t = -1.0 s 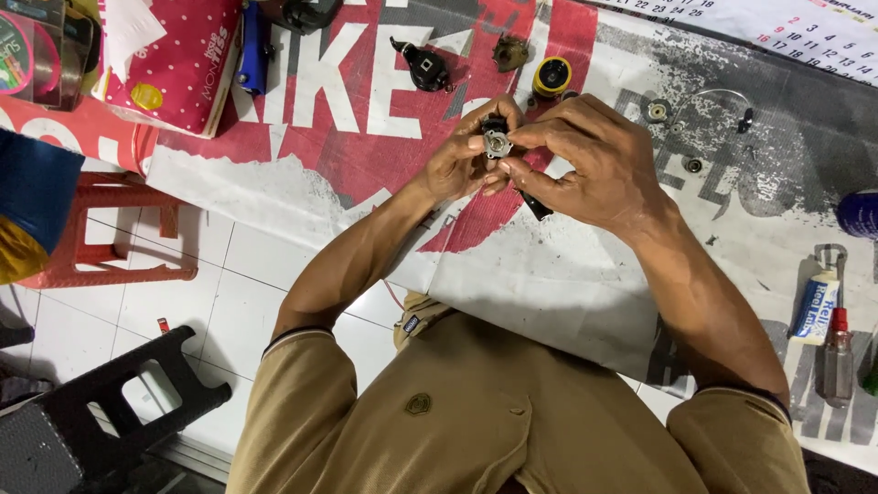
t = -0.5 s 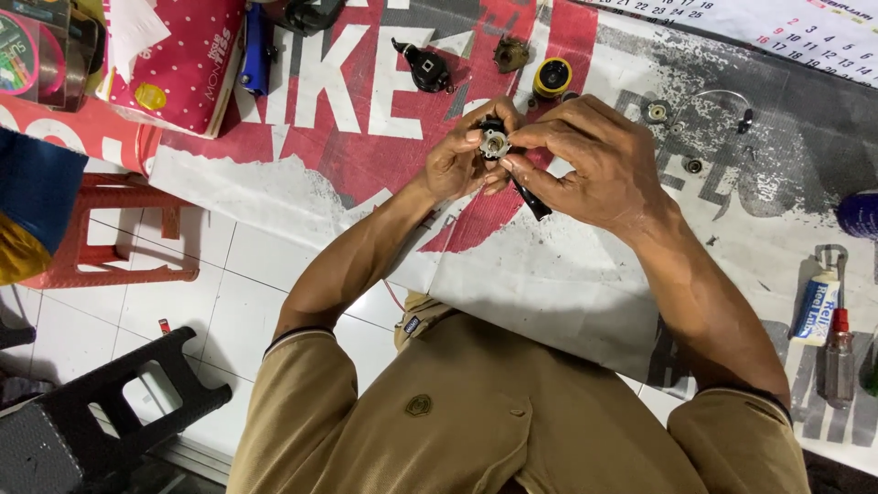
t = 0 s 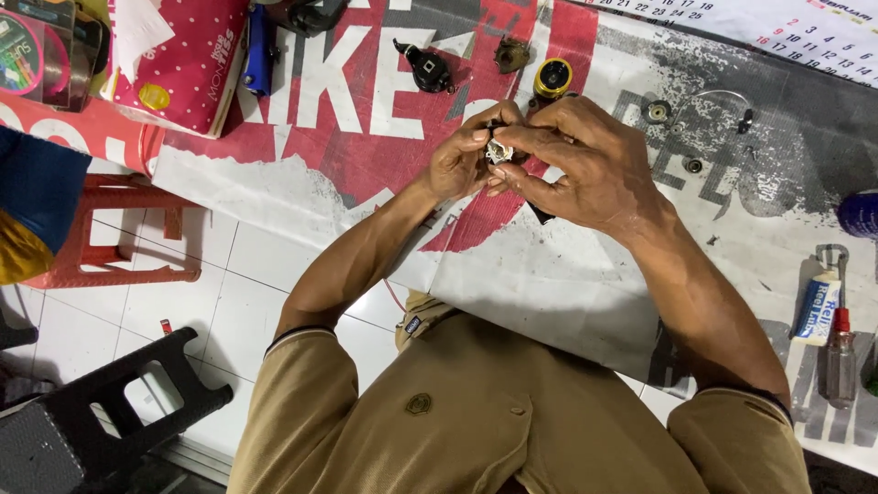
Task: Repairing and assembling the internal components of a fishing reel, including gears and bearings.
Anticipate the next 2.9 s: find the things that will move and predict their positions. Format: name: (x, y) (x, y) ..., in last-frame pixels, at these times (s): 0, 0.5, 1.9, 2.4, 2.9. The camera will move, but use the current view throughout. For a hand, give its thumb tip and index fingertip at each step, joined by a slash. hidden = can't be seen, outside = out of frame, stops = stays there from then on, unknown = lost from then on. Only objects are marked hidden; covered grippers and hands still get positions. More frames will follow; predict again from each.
left hand: (482, 137)/(517, 140) (480, 139)/(517, 142) (486, 120)/(518, 120) stops
right hand: (501, 163)/(494, 134) (498, 162)/(494, 137) (530, 145)/(528, 155) (512, 149)/(514, 153) (518, 150)/(522, 138)

